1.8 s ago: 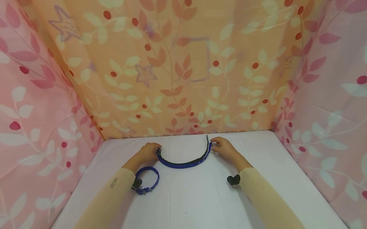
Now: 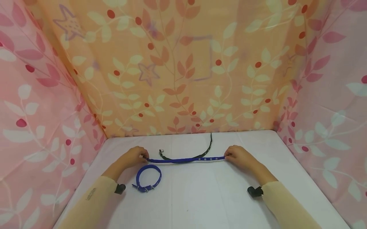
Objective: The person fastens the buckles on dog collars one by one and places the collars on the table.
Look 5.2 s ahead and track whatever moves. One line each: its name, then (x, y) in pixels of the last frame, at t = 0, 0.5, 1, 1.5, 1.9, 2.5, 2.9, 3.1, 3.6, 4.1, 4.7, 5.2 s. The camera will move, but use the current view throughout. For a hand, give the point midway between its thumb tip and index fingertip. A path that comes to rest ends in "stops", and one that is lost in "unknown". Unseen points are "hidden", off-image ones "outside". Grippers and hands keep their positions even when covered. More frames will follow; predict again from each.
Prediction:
blue dog collar: (185, 161) (186, 158) (187, 164) (190, 164) (190, 160) (201, 183) (203, 182) (201, 182) (196, 194) (196, 193) (195, 189) (193, 188)
left hand: (146, 161) (142, 161) (139, 168) (138, 156) (141, 145) (174, 158) (177, 162) (175, 160) (180, 162) (188, 168) (189, 169) (189, 172)
right hand: (225, 159) (229, 160) (236, 164) (244, 151) (242, 146) (214, 152) (210, 157) (207, 158) (194, 169) (194, 170) (192, 172) (190, 173)

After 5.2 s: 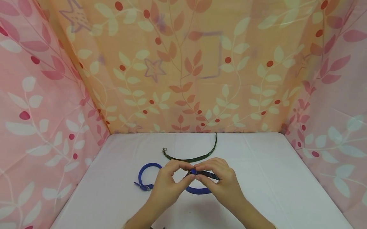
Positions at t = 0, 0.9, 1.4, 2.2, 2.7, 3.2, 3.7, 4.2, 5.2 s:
left hand: (195, 174) (187, 167) (190, 169) (197, 172) (196, 170) (196, 170) (194, 169) (194, 169) (196, 172)
right hand: (195, 175) (195, 178) (194, 177) (204, 164) (205, 162) (203, 165) (201, 165) (203, 169) (199, 175)

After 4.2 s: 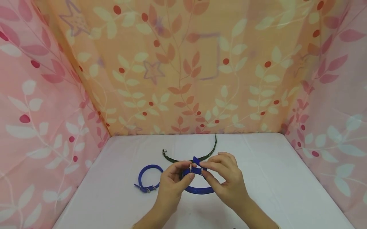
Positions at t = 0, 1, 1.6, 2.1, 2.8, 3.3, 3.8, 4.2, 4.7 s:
blue dog collar: (200, 191) (198, 192) (193, 200) (196, 187) (197, 188) (198, 185) (197, 192) (198, 196) (197, 191)
left hand: (193, 170) (195, 173) (192, 172) (186, 166) (181, 161) (193, 171) (194, 171) (197, 172) (193, 174)

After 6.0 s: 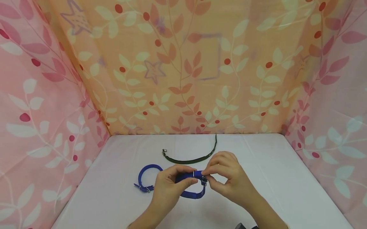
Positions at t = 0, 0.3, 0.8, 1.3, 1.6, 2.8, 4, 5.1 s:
blue dog collar: (193, 195) (194, 195) (193, 190) (197, 178) (198, 179) (200, 167) (196, 163) (197, 170)
left hand: (195, 176) (197, 177) (191, 173) (188, 172) (189, 170) (192, 167) (185, 161) (184, 167)
right hand: (205, 177) (200, 179) (200, 173) (204, 170) (205, 171) (207, 172) (209, 162) (212, 164)

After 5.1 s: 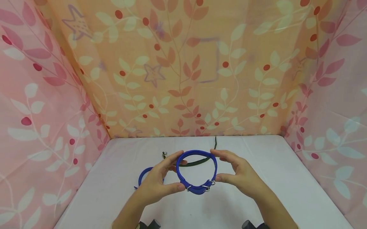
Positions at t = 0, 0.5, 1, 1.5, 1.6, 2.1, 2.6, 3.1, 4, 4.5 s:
blue dog collar: (197, 171) (196, 165) (197, 168) (194, 175) (194, 176) stops
left hand: (184, 169) (184, 163) (186, 166) (185, 175) (185, 175) (185, 176) (186, 178) (186, 178) (177, 170) (164, 154)
right hand: (212, 165) (209, 163) (207, 166) (204, 173) (204, 174) (204, 176) (204, 177) (204, 177) (208, 174) (218, 152)

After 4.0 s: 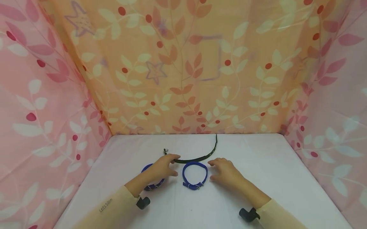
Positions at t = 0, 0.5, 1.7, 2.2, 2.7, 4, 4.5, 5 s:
dark green dog collar: (195, 160) (195, 160) (195, 159) (193, 157) (194, 152) (194, 152) (199, 162) (207, 180)
left hand: (178, 167) (166, 151) (164, 154) (159, 155) (155, 151) (142, 142) (150, 147) (170, 155)
right hand: (209, 172) (219, 150) (218, 139) (227, 144) (232, 144) (247, 145) (248, 144) (239, 147)

